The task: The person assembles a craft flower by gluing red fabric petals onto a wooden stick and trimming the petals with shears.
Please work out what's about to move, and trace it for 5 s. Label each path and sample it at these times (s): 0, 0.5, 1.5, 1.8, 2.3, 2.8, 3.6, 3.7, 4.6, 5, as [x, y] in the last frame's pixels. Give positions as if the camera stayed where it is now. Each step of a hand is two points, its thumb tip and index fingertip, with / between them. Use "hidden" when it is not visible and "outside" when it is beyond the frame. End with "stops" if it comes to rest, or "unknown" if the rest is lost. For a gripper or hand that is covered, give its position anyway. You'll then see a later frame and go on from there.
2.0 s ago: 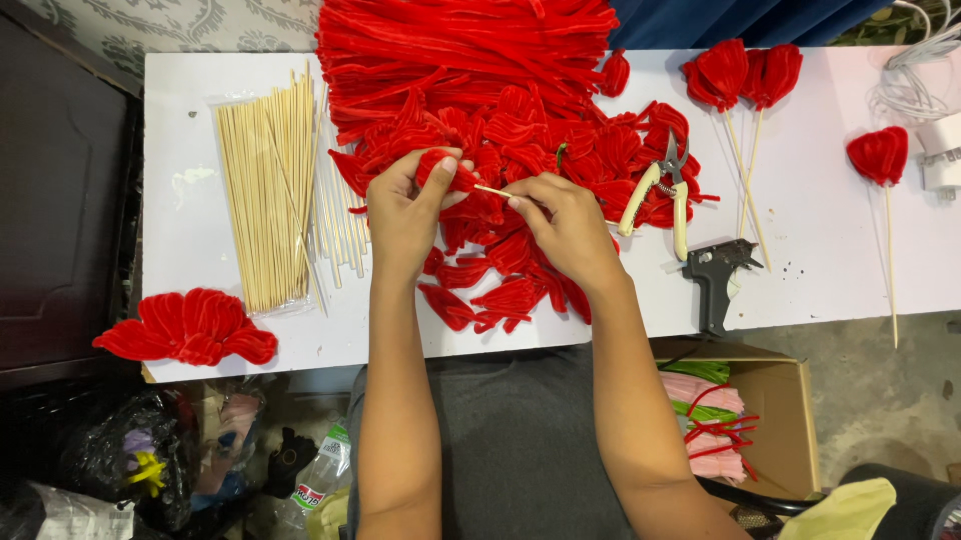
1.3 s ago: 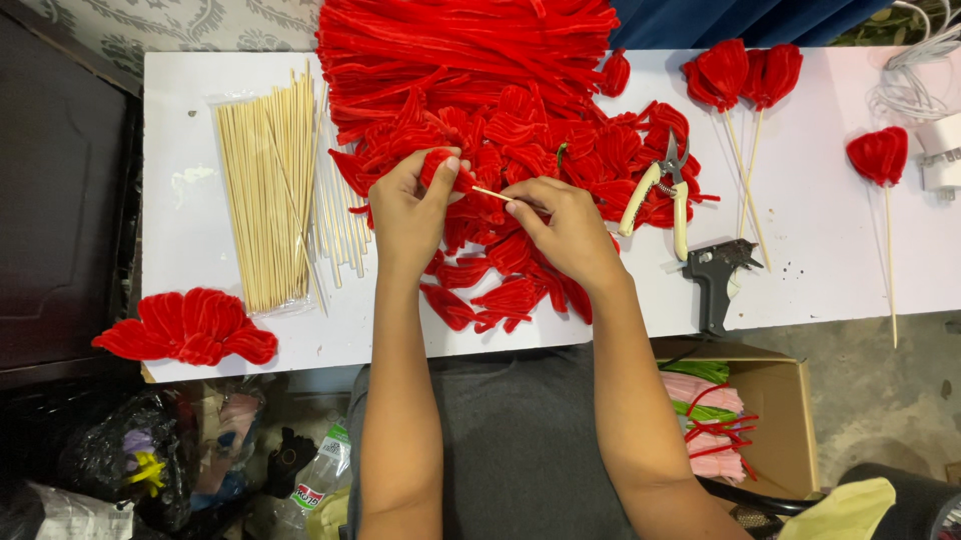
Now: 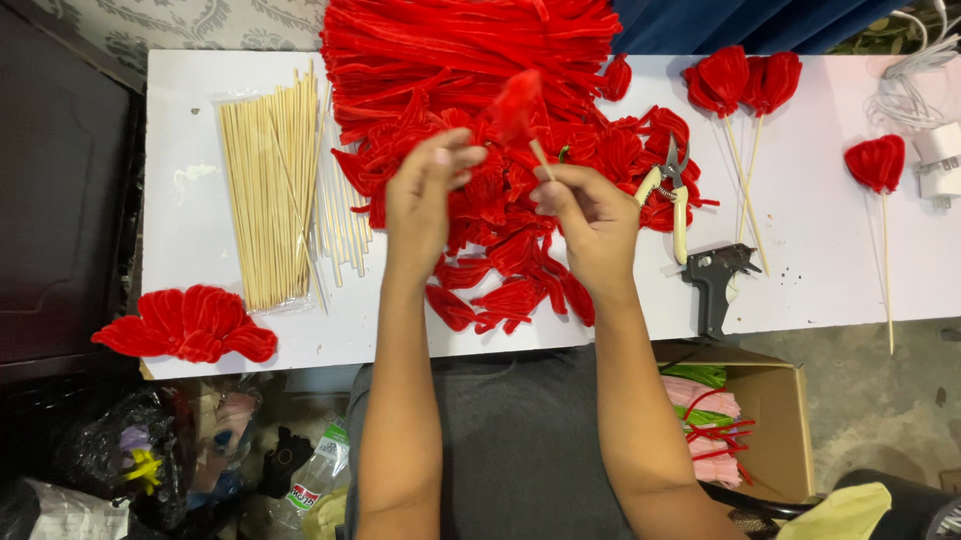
wooden stick with red petal: [533, 141] [543, 136] [571, 147] [610, 111] [611, 115] [594, 117] [499, 378] [510, 408] [539, 428] [521, 382]
left hand: [438, 152]/[467, 132] [520, 176]/[543, 158] [513, 175]/[531, 163] [515, 179]/[531, 166] [517, 185]/[535, 170] [511, 181]/[531, 167] [488, 168]/[508, 159] stops
right hand: [549, 182]/[539, 171] [541, 184]/[535, 171] [568, 173]/[551, 165] [600, 167]/[571, 161] [605, 165]/[579, 162] [591, 185]/[569, 186] [564, 365]/[551, 383] [577, 387]/[558, 395] [604, 398]/[577, 399] [573, 352]/[565, 345]

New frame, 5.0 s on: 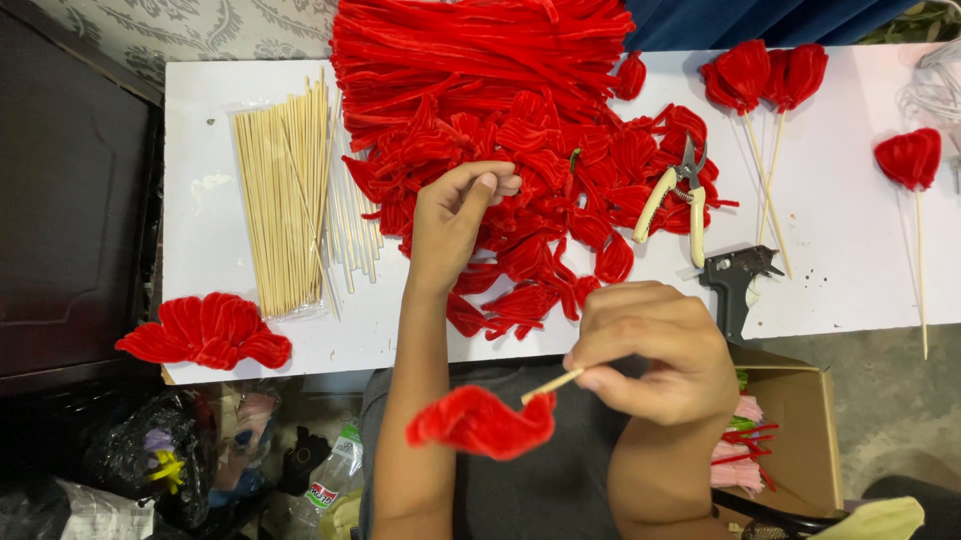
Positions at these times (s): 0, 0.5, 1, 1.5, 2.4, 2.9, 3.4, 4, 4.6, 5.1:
wooden stick with red petal: [522, 402] [527, 304] [535, 180] [483, 154] [519, 171] [535, 179] [505, 172] [463, 163] stops
left hand: [492, 175]/[511, 166] [489, 176]/[511, 166] [518, 210]/[536, 187] [500, 196]/[521, 193] [500, 221]/[514, 172] [515, 227]/[530, 180] [542, 224]/[555, 201] [517, 196]/[516, 195] [519, 188]/[520, 179] [522, 195]/[519, 192]
right hand: [575, 373]/[568, 364] [570, 304]/[573, 305] [561, 227]/[563, 222] [504, 230]/[503, 230] [528, 260]/[527, 242] [557, 217]/[552, 209] [685, 184]/[577, 162] [579, 213]/[517, 179] [622, 188]/[540, 176] [600, 192]/[529, 185]

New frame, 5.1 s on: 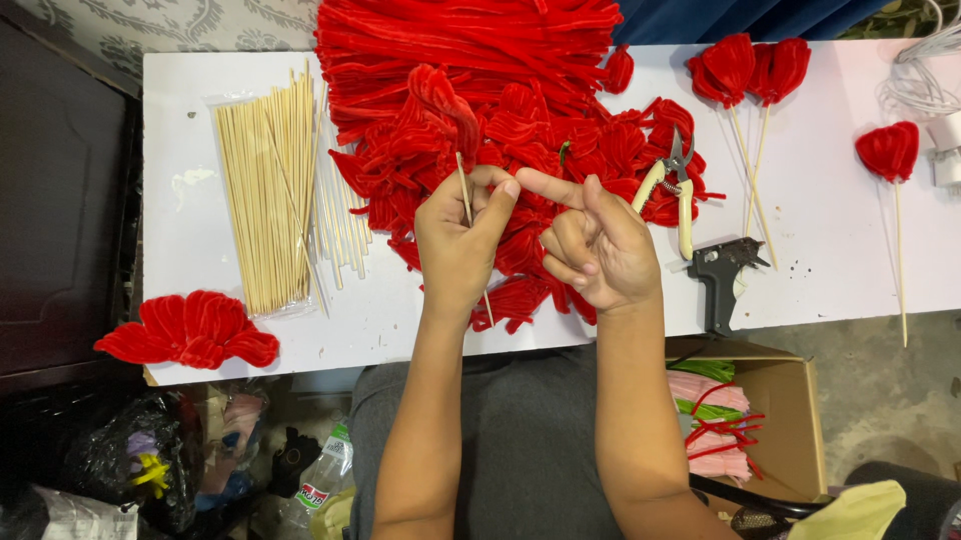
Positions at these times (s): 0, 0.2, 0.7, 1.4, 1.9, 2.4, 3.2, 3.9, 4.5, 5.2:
wooden stick with red petal: [458, 154] [458, 154] [460, 152] [465, 151] [472, 151] [484, 153] [491, 153] [501, 158] [513, 158] [517, 157]
left hand: [513, 186]/[510, 183] [512, 186]/[510, 184] [515, 187]/[508, 188] [511, 185]/[508, 181] [508, 194]/[507, 179] [507, 197]/[508, 190] [505, 199]/[511, 194] [529, 197]/[537, 185] [528, 202]/[529, 197] [520, 205]/[528, 196]
right hand: [591, 182]/[520, 176] [601, 175]/[530, 164] [594, 176]/[525, 170] [582, 189]/[521, 179] [580, 191]/[520, 178] [568, 208]/[518, 185] [580, 199]/[561, 159] [571, 188]/[587, 143] [570, 196]/[562, 151] [575, 195]/[569, 147]

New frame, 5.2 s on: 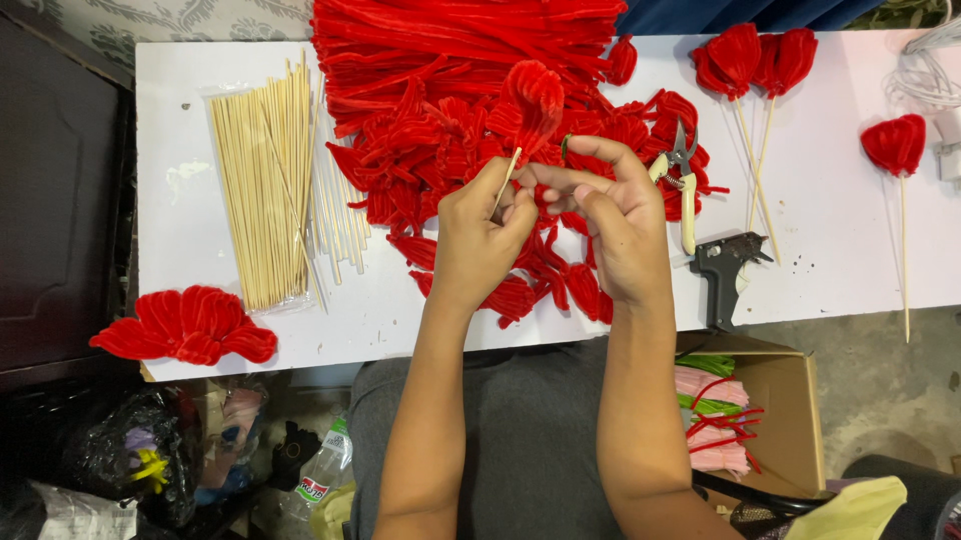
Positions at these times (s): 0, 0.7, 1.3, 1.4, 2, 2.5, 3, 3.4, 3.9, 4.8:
wooden stick with red petal: [518, 150] [500, 144] [486, 148] [489, 146] [521, 153] stops
left hand: [521, 199]/[530, 190] [518, 183]/[522, 177] [525, 185]/[533, 183] [527, 185]/[535, 186] [517, 187]/[547, 211] stops
right hand: [578, 189]/[572, 139] [592, 183]/[584, 139] [571, 198]/[579, 161] [563, 202]/[576, 167] [572, 190]/[556, 186] [553, 205]/[540, 153] [556, 207]/[541, 156] [556, 203]/[538, 152] [560, 194]/[554, 172] [566, 202]/[543, 157]

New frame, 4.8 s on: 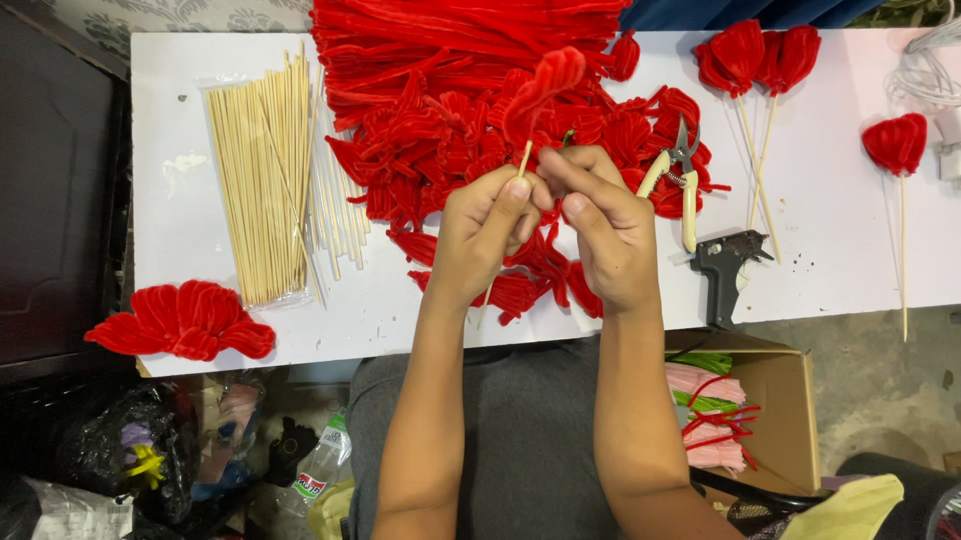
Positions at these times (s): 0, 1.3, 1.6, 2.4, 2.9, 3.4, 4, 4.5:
wooden stick with red petal: [529, 144] [526, 145] [528, 143] [529, 143] [552, 181] [566, 191] [524, 212] [521, 183]
left hand: [520, 181]/[549, 203] [526, 177]/[524, 225] [524, 178]/[540, 211] [525, 177]/[552, 197] [552, 191]/[567, 219] [544, 189]/[561, 143] [556, 207]/[578, 188] [513, 180]/[541, 171]
right hand: [569, 197]/[546, 151] [553, 231]/[525, 150] [548, 223]/[534, 148] [566, 211]/[562, 128] [579, 182]/[560, 147] [570, 181]/[557, 163] [528, 215]/[516, 205] [519, 185]/[521, 176]

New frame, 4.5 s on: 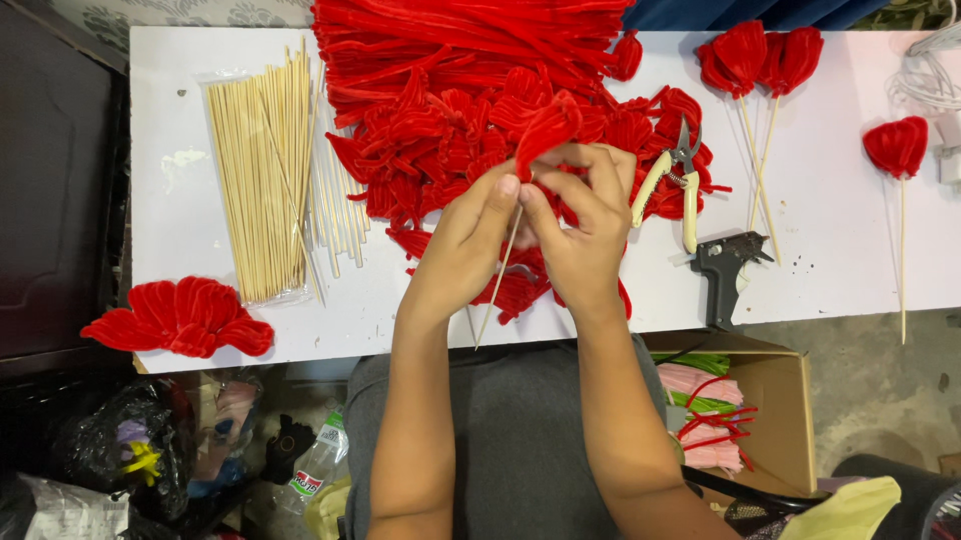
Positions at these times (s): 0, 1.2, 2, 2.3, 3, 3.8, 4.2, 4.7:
wooden stick with red petal: [522, 183] [477, 161] [508, 166] [504, 169] [494, 171] [506, 172] [512, 181] [481, 160]
red fabric petal: hidden [523, 189] [543, 201] [542, 201] [537, 186] [536, 206] [538, 219] [529, 188]
left hand: [515, 180]/[542, 171] [511, 183]/[511, 182] [534, 207]/[513, 227] [544, 212]/[527, 222] [523, 189]/[521, 210] [528, 176]/[524, 210] [534, 185]/[533, 208] [504, 164]/[510, 160]
right hand: [521, 185]/[523, 175] [540, 179]/[536, 159] [554, 198]/[549, 200] [550, 208]/[546, 206] [554, 188]/[554, 153] [559, 182]/[559, 173] [557, 184]/[558, 180] [547, 195]/[542, 186]

